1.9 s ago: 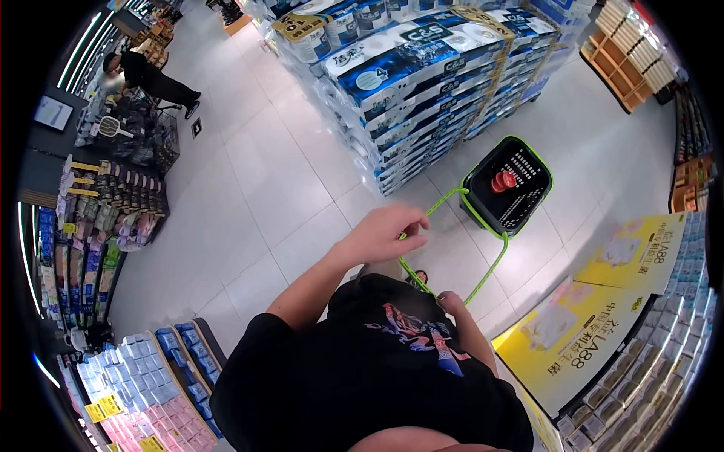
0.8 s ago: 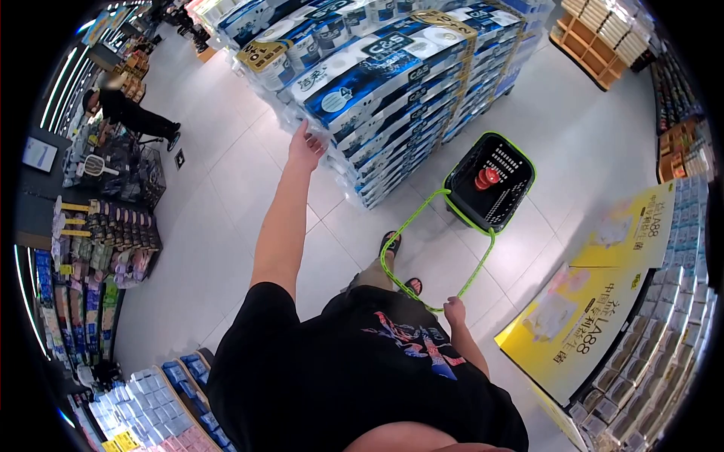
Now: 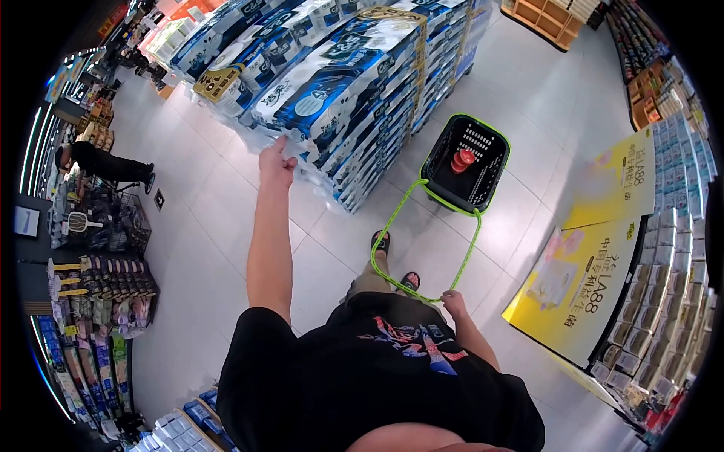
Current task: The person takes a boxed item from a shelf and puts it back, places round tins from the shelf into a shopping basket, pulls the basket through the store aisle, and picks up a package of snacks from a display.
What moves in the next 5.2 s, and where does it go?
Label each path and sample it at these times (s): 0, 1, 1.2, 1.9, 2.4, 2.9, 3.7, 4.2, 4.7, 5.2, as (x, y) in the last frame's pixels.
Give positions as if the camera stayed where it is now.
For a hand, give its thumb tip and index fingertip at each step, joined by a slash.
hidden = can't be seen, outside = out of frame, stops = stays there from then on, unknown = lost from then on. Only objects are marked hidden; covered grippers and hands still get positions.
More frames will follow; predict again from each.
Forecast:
black shopping basket with green handle: (465, 165) (464, 162) (464, 162) (464, 166) (468, 166) (467, 168) (478, 170) (478, 162) (471, 146) (470, 139)
left hand: (284, 137)/(284, 139) (307, 153)/(309, 151) (279, 141)/(284, 139) (324, 207)/(327, 210) (344, 287)/(342, 291) (362, 273)/(362, 275) (357, 281)/(356, 281) (401, 246)/(402, 239) (386, 229)/(382, 225) (390, 214)/(389, 211)
right hand: (440, 297)/(442, 294) (434, 294)/(434, 295) (441, 301)/(439, 302) (431, 286)/(430, 284) (418, 295)/(418, 293) (416, 293)/(420, 295) (420, 301)/(427, 298) (419, 287)/(427, 288) (389, 242)/(391, 238) (397, 227)/(402, 227)

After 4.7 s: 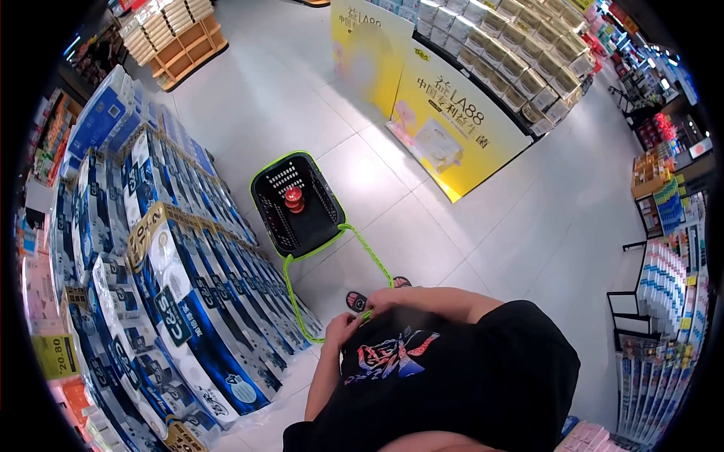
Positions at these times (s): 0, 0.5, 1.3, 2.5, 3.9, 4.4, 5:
black shopping basket with green handle: (297, 206) (290, 205) (283, 186) (263, 163) (260, 161) (252, 157) (244, 151)
left hand: (360, 318)/(353, 318) (346, 311)/(341, 308) (106, 226)/(98, 117) (108, 114)/(121, 57) (263, 204)/(259, 221) (254, 198)/(249, 216) (240, 208)/(236, 223)
right hand: (372, 317)/(367, 313) (361, 310)/(361, 303) (332, 257)/(333, 256) (291, 206)/(296, 206) (284, 202)/(295, 203) (278, 206)/(291, 207) (265, 217)/(282, 217)

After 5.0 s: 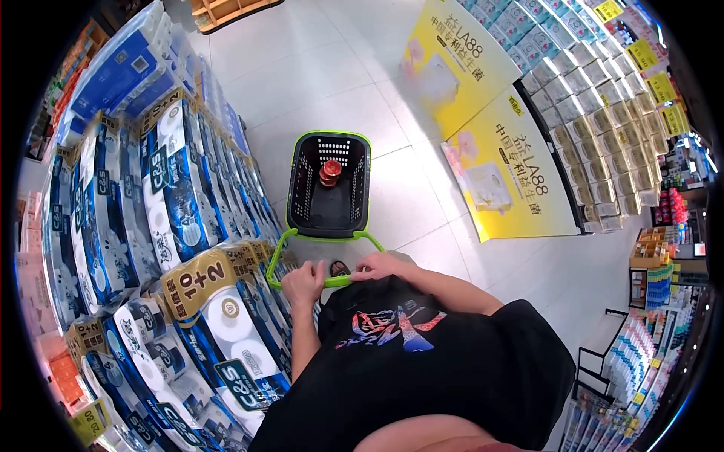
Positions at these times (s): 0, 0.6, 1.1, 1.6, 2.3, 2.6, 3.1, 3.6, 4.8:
black shopping basket with green handle: (329, 185) (341, 133) (328, 83) (302, 55) (319, 21) (328, 6) outside outside outside
left hand: (322, 263)/(312, 275) (311, 219)/(302, 231) (337, 176)/(331, 188) (279, 123)/(277, 132) (273, 69)/(268, 77) (286, 44)/(281, 51) (280, 18)/(275, 23) (280, 5)/(276, 8) outside
right hand: (351, 280)/(364, 276) (343, 236)/(354, 240) (364, 188)/(375, 185) (302, 143)/(317, 143) (292, 81)/(298, 86) (302, 56)/(307, 61) (290, 28)/(293, 34) (285, 14)/(290, 19) outside

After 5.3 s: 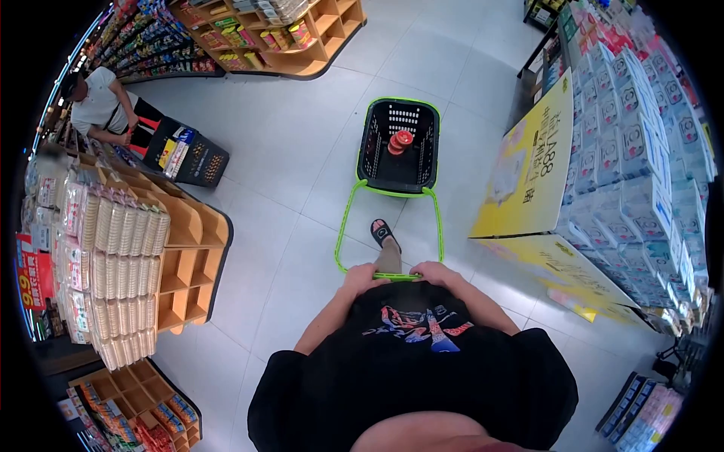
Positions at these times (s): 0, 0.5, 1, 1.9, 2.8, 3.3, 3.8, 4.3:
black shopping basket with green handle: (398, 147) (398, 102) (404, 75) (400, 36) (395, 17) stops
left hand: (388, 280)/(375, 274) (374, 194)/(359, 190) (380, 148)/(366, 148) (398, 70)/(385, 73) (363, 34)/(357, 36) (358, 29)/(355, 28) (316, 30)/(313, 31) (284, 41)/(281, 44)
right hand: (413, 283)/(411, 276) (411, 197)/(412, 190) (417, 148)/(412, 142) (427, 71)/(424, 68) (388, 36)/(387, 38) (381, 32)/(379, 35) (375, 31)/(374, 34) (370, 29)/(374, 33)

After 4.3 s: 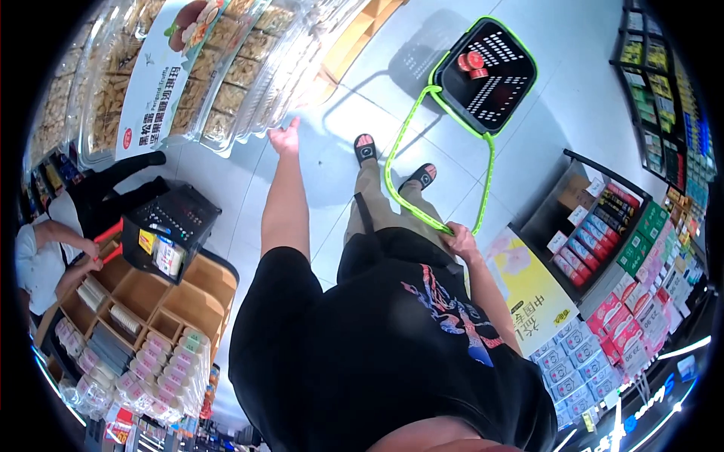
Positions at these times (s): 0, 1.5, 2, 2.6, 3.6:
pink twin pack of chip cans with yellow lids: hidden hidden hidden (303, 100) (365, 153)
left hand: (276, 117)/(270, 111) (268, 95)/(275, 87) (274, 97)/(276, 90) (304, 105)/(291, 100) (346, 133)/(325, 117)
right hand: (441, 235)/(443, 229) (407, 217)/(409, 214) (359, 129)/(357, 115) (309, 101)/(316, 79) (384, 154)/(374, 123)

